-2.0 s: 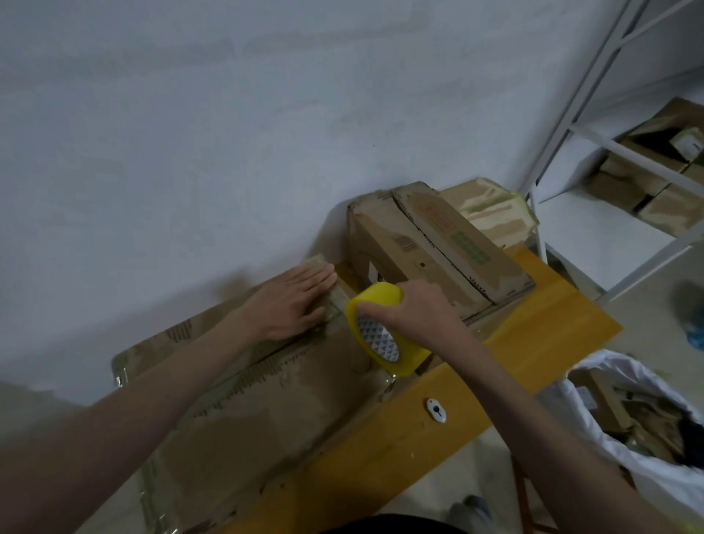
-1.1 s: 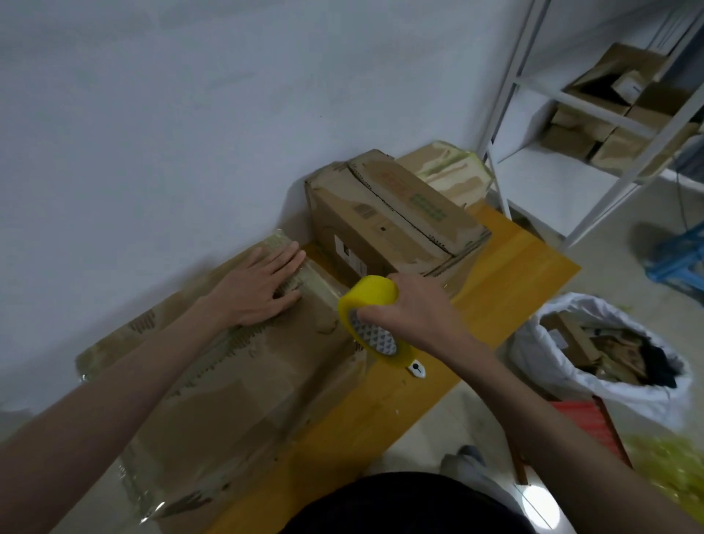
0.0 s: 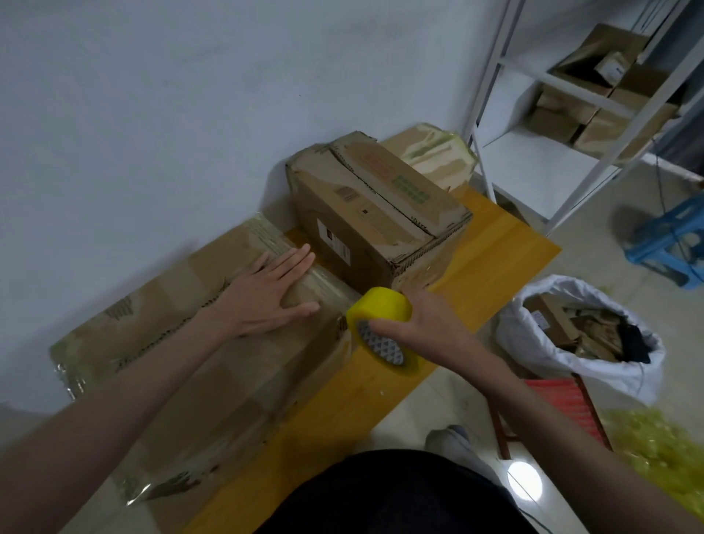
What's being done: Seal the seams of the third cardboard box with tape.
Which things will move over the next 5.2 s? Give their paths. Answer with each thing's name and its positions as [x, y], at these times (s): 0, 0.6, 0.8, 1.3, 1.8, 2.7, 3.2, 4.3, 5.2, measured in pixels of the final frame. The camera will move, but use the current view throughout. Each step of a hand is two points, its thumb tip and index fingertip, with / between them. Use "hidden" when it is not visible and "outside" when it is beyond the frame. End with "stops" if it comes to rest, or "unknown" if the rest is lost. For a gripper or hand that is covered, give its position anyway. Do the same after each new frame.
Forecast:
yellow tape roll: [386, 330] [376, 342] [376, 344] [376, 344] [376, 344] [372, 336] [374, 336] [374, 340] [420, 334]
small white oval cutter: [400, 349] [400, 349] [400, 349] [400, 349] [391, 311] [361, 297] [360, 302] [395, 352] [395, 352]
left hand: [316, 304]/[313, 252] [310, 291]/[312, 253] [311, 292]/[310, 252] [314, 290]/[311, 253] [315, 290]/[311, 252] [403, 324]/[343, 328] [404, 322]/[347, 329] [399, 318]/[342, 326] [408, 316]/[400, 308]
right hand: [366, 321]/[390, 314] [364, 344]/[373, 338] [395, 291]/[398, 317] [401, 349]/[389, 342] [391, 312]/[382, 313] [359, 307]/[355, 305] [361, 304]/[355, 306] [393, 332]/[390, 338] [425, 330]/[419, 332]

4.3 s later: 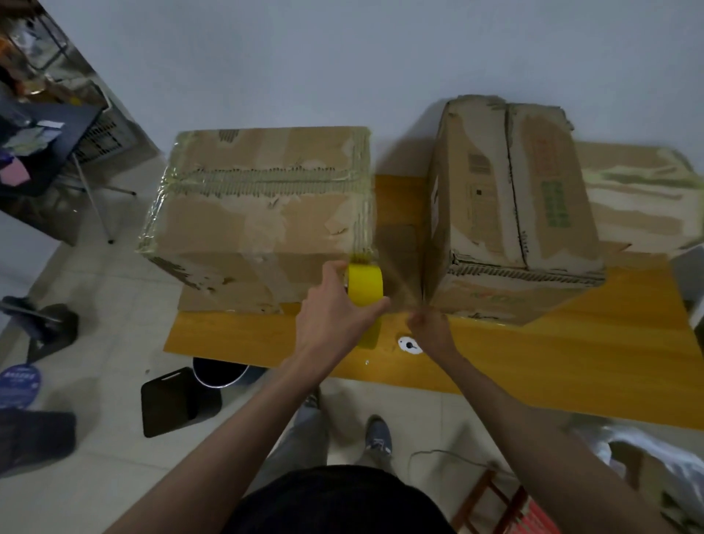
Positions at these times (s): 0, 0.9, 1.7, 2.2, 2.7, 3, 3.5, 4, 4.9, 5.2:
yellow tape roll: [364, 299] [409, 330] [455, 326] [453, 337] [466, 342] [462, 347] stops
left hand: [392, 296]/[345, 263] [408, 305]/[409, 294] [451, 280]/[452, 287] [450, 312]/[430, 300] [410, 315]/[405, 304] [361, 232]/[362, 216] [371, 231]/[373, 209] [368, 220]/[378, 214] [361, 158]/[369, 164] [364, 149]/[368, 150]
right hand: [410, 321]/[403, 324] [410, 330]/[407, 328] [459, 325]/[471, 327] [460, 342]/[474, 340] [473, 366]/[457, 341] [466, 369]/[450, 351] [405, 242]/[396, 239] [364, 234]/[365, 239] [357, 184]/[362, 186] [360, 200]/[370, 191]

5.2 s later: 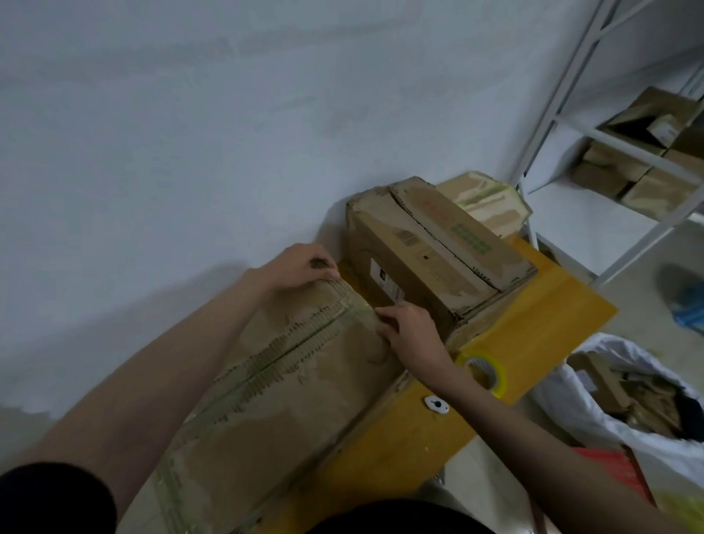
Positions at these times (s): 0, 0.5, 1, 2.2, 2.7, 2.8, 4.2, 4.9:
large cardboard box with white labels: [275, 394] [275, 394] [275, 394] [282, 393] [286, 384] [287, 382] [307, 389] [298, 378]
left hand: [339, 275]/[336, 273] [336, 266]/[333, 252] [365, 308]/[374, 302] [220, 419]/[185, 389] [175, 394]/[120, 398] [171, 380]/[109, 387] [263, 508]/[205, 506] [206, 354]/[173, 345]
right hand: [379, 320]/[375, 306] [402, 341]/[394, 321] [405, 346]/[398, 325] [346, 333]/[336, 305] [337, 313]/[338, 281] [331, 301]/[332, 272] [388, 400]/[404, 376] [325, 293]/[328, 263]

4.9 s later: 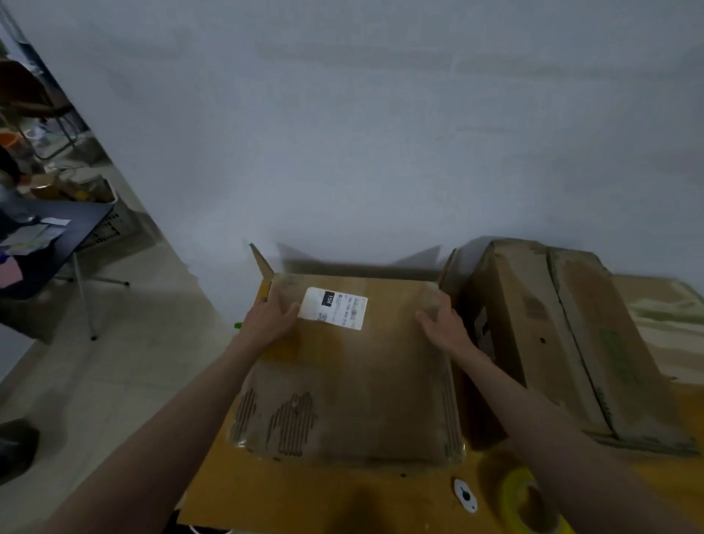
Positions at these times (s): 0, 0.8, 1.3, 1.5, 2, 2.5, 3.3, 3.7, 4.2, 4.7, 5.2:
large cardboard box with white labels: [352, 369] [354, 370] [355, 400] [355, 424] [364, 431] [363, 425] [364, 444] [366, 438] [366, 428] [373, 407] [367, 410]
left hand: [297, 303]/[281, 281] [287, 269]/[264, 264] [241, 359]/[215, 336] [245, 400]/[218, 374] [250, 426]/[233, 399] [262, 392]/[262, 370] [241, 434]/[254, 415] [265, 531]/[265, 393] [276, 502]/[263, 369] stops
right hand: [416, 313]/[434, 288] [428, 277]/[442, 266] [472, 355]/[472, 333] [479, 396]/[498, 359] [522, 436]/[530, 408] [488, 407]/[476, 368] [507, 450]/[484, 404] [474, 489]/[462, 382] [450, 397]/[452, 350] [461, 314]/[457, 261] [451, 317]/[446, 274]

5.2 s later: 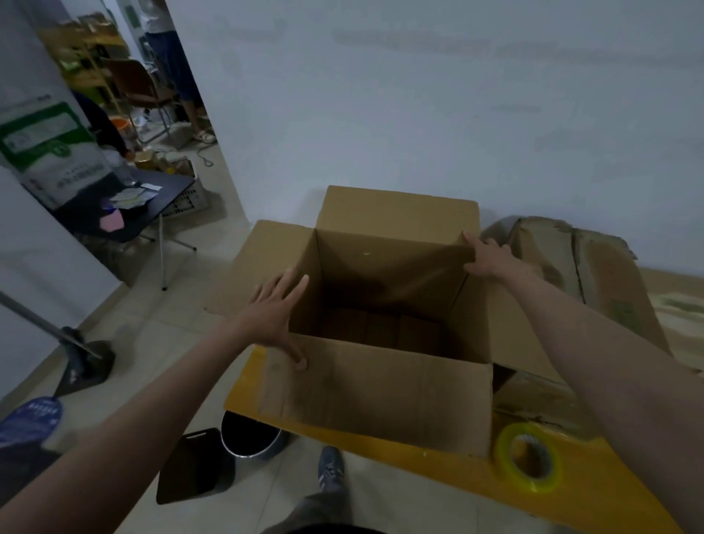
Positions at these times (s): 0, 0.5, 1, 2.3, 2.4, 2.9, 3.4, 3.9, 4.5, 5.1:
large cardboard box with white labels: [385, 330] [387, 329] [390, 325] [381, 322] [381, 323] [379, 327] [376, 348] [383, 323] [382, 326] [410, 286]
left hand: [307, 363]/[306, 274] [278, 275]/[225, 248] [332, 287]/[326, 278] [346, 221]/[336, 163] [360, 216]/[345, 193] [353, 290]/[346, 266] [343, 400]/[381, 326] [379, 292]/[373, 247] [360, 358]/[362, 280] [359, 262]/[385, 241]
right hand: [468, 266]/[468, 231] [469, 269]/[472, 230] [473, 258]/[476, 230] [479, 270]/[469, 271] [498, 266]/[498, 256] [469, 296]/[465, 281] [424, 427]/[393, 354] [435, 292]/[445, 259] [429, 327]/[450, 285] [473, 284]/[475, 278]

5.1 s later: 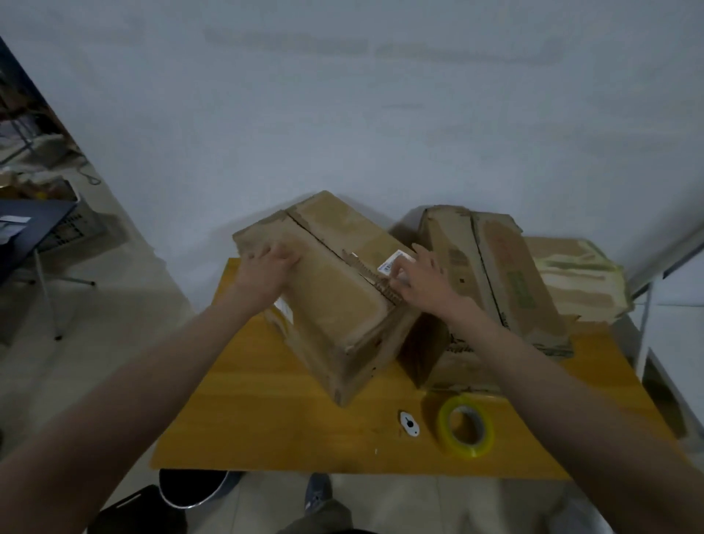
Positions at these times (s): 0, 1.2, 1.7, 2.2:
large cardboard box with white labels: [333, 292] [370, 276] [373, 270] [373, 270]
left hand: [275, 278]/[300, 251] [371, 266]/[346, 239] [375, 263]/[348, 232] [366, 257]/[347, 233]
right hand: [391, 281]/[391, 275] [395, 276]/[417, 251] [397, 268]/[418, 245] [402, 263]/[415, 247]

